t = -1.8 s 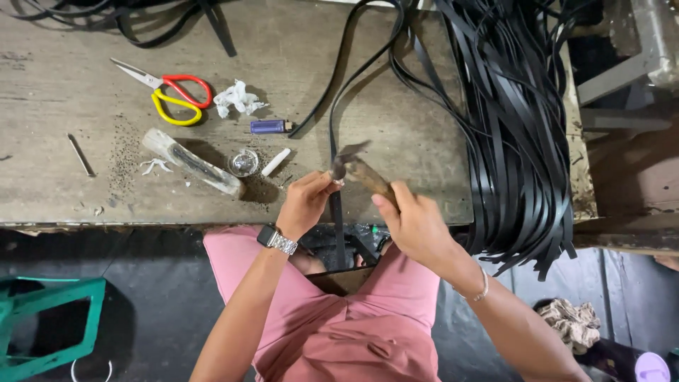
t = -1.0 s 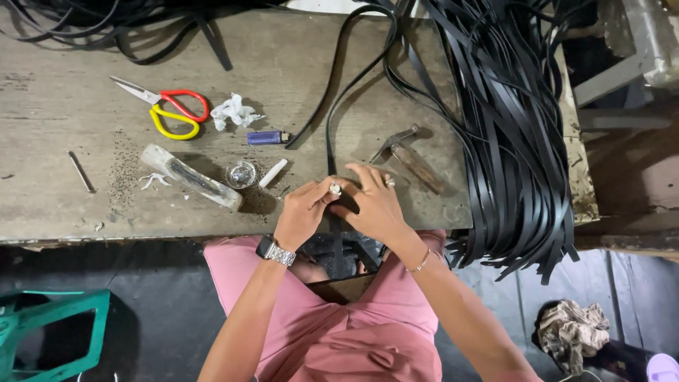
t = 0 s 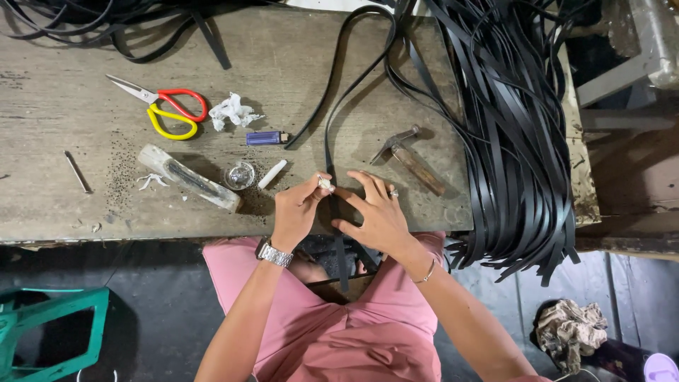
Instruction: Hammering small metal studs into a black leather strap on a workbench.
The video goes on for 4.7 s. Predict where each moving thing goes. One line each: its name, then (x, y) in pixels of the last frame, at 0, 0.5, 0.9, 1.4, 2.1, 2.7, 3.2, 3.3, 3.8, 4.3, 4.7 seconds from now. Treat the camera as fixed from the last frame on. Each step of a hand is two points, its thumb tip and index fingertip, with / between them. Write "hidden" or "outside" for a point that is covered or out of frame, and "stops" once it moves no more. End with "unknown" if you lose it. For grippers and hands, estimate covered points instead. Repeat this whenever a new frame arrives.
claw hammer with wooden handle: (411, 160) (411, 160) (411, 160) (389, 179) (389, 172) (417, 163) stops
left hand: (327, 188)/(325, 171) (327, 188)/(326, 172) (332, 191)/(332, 175) (331, 194)/(334, 180) (330, 194)/(333, 177) (331, 196)/(336, 182) (322, 189)/(314, 173) (325, 189)/(320, 173) (328, 193)/(326, 178) stops
right hand: (334, 222)/(335, 193) (335, 222)/(334, 190) (370, 189)/(384, 167) (387, 197)/(398, 184) (387, 195)/(399, 179) (341, 206)/(340, 185) (327, 227)/(331, 185) (327, 231)/(332, 187) (327, 231)/(331, 187) (327, 231)/(333, 188) (414, 177)/(434, 165)

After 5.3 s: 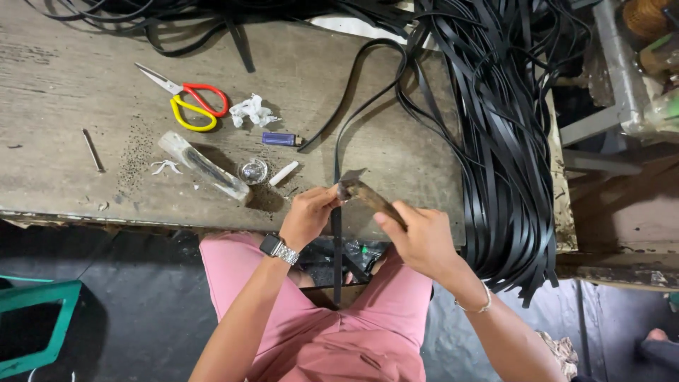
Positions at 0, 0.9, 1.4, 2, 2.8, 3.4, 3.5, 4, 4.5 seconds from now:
claw hammer with wooden handle: (371, 201) (419, 178) (419, 178) (419, 178) (416, 181) (379, 192) (384, 189) (413, 176) (413, 174)
metal punch with white wrapping: (342, 195) (342, 196) (323, 183) (337, 189) (344, 194) stops
left hand: (336, 200)/(341, 186) (337, 200)/(343, 186) (323, 185)/(324, 175) (339, 193)/(340, 180) (341, 198)/(346, 183) stops
right hand: (377, 220)/(400, 227) (381, 198)/(389, 180) (338, 225)/(341, 188) (336, 227)/(344, 191) (404, 194)/(424, 179) (378, 212)/(390, 205) (386, 210)/(395, 205) (408, 191)/(421, 183) (338, 213)/(345, 189)

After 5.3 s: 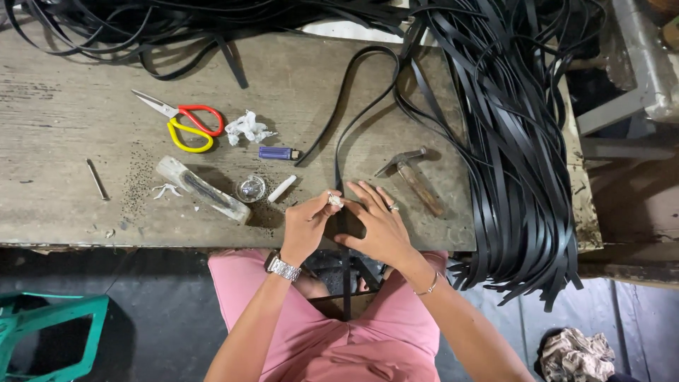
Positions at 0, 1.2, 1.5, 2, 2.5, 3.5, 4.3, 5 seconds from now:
claw hammer with wooden handle: (413, 180) (406, 179) (378, 200) (401, 188) (418, 185) (418, 185) (418, 185) (426, 182)
right hand: (334, 241)/(341, 201) (417, 199)/(415, 208) (399, 219)/(403, 235) (414, 210)/(415, 215) (353, 217)/(354, 196) (339, 235)/(341, 205) (339, 234)/(345, 207) (423, 193)/(436, 189)

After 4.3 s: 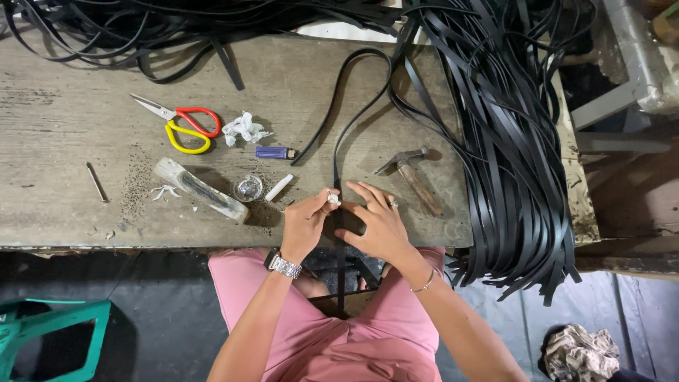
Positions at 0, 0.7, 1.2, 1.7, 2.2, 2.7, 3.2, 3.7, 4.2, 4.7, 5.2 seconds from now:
claw hammer with wooden handle: (414, 180) (420, 179) (377, 198) (411, 179) (420, 178) (420, 178) (420, 178) (415, 176) (374, 200) (374, 201) (408, 188)
left hand: (334, 203)/(334, 189) (335, 209)/(339, 191) (334, 209)/(344, 197) (335, 211)/(343, 195) (337, 209)/(343, 196) (323, 197)/(318, 180) (331, 201)/(331, 185) (335, 205)/(336, 189) stops
right hand: (335, 231)/(341, 204) (418, 189)/(431, 185) (383, 219)/(394, 207) (410, 194)/(424, 180) (341, 221)/(342, 189) (333, 233)/(335, 196) (333, 232)/(337, 196) (405, 189)/(426, 174) (375, 219)/(388, 215) (378, 216)/(391, 217) (366, 209)/(370, 189)

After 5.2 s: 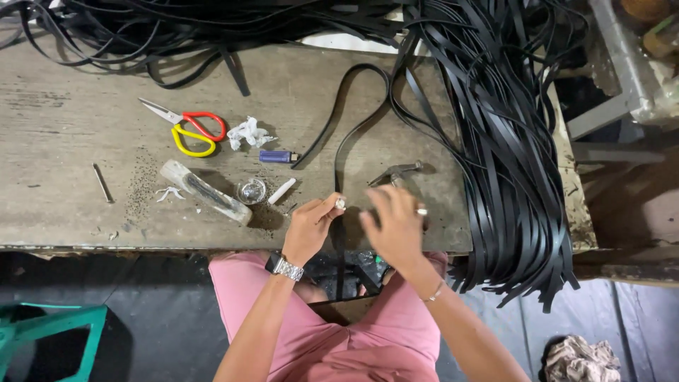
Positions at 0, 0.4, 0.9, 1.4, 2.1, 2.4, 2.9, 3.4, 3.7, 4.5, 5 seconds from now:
claw hammer with wooden handle: (402, 186) (402, 186) (402, 186) (402, 186) (402, 186) (402, 186) (402, 186) (411, 189) (389, 200) (410, 186) (412, 188)
metal punch with white wrapping: (341, 204) (304, 196) (315, 196) (310, 198) (330, 198) (331, 199) (337, 202) (341, 207) (344, 206) (343, 206) (306, 194)
left hand: (337, 210)/(340, 194) (306, 200)/(309, 195) (321, 201)/(312, 193) (315, 204)/(304, 193) (330, 201)/(326, 188) (334, 202)/(329, 189) (340, 207)/(337, 194) (340, 211)/(343, 198) (339, 212)/(342, 198) (341, 211)/(342, 198) (312, 196)/(316, 198)
right hand: (367, 214)/(371, 194) (335, 227)/(339, 200) (339, 228)/(344, 211) (346, 234)/(346, 219) (336, 232)/(338, 201) (337, 230)/(339, 202) (334, 232)/(342, 204) (411, 203)/(425, 195) (389, 222)/(397, 215) (406, 198)/(420, 187) (339, 227)/(350, 207)

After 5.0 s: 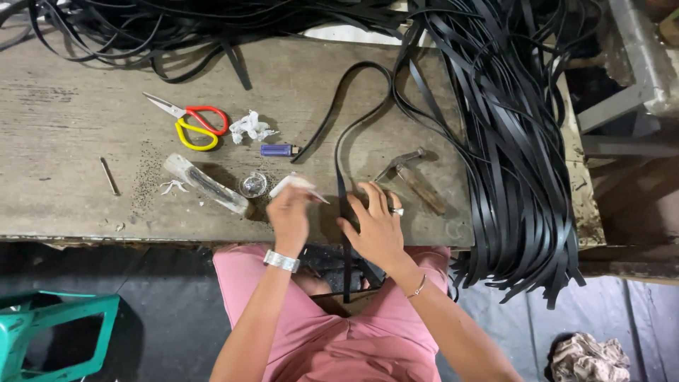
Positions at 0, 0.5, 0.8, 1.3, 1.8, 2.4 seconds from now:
metal punch with white wrapping: (306, 188) (343, 254) (326, 249) (315, 255) (320, 209) hidden
long black leather strap: (353, 126) (368, 135) (342, 143) (339, 144) (375, 136) (394, 134)
left hand: (311, 190)/(316, 191) (342, 253)/(348, 250) (324, 246)/(334, 245) (315, 252)/(325, 250) (321, 211)/(325, 212) (361, 169)/(397, 187)
right hand: (339, 221)/(350, 201) (346, 227)/(349, 211) (337, 215)/(335, 192) (354, 256)/(356, 265) (389, 229)/(377, 203) (409, 236)/(389, 199)

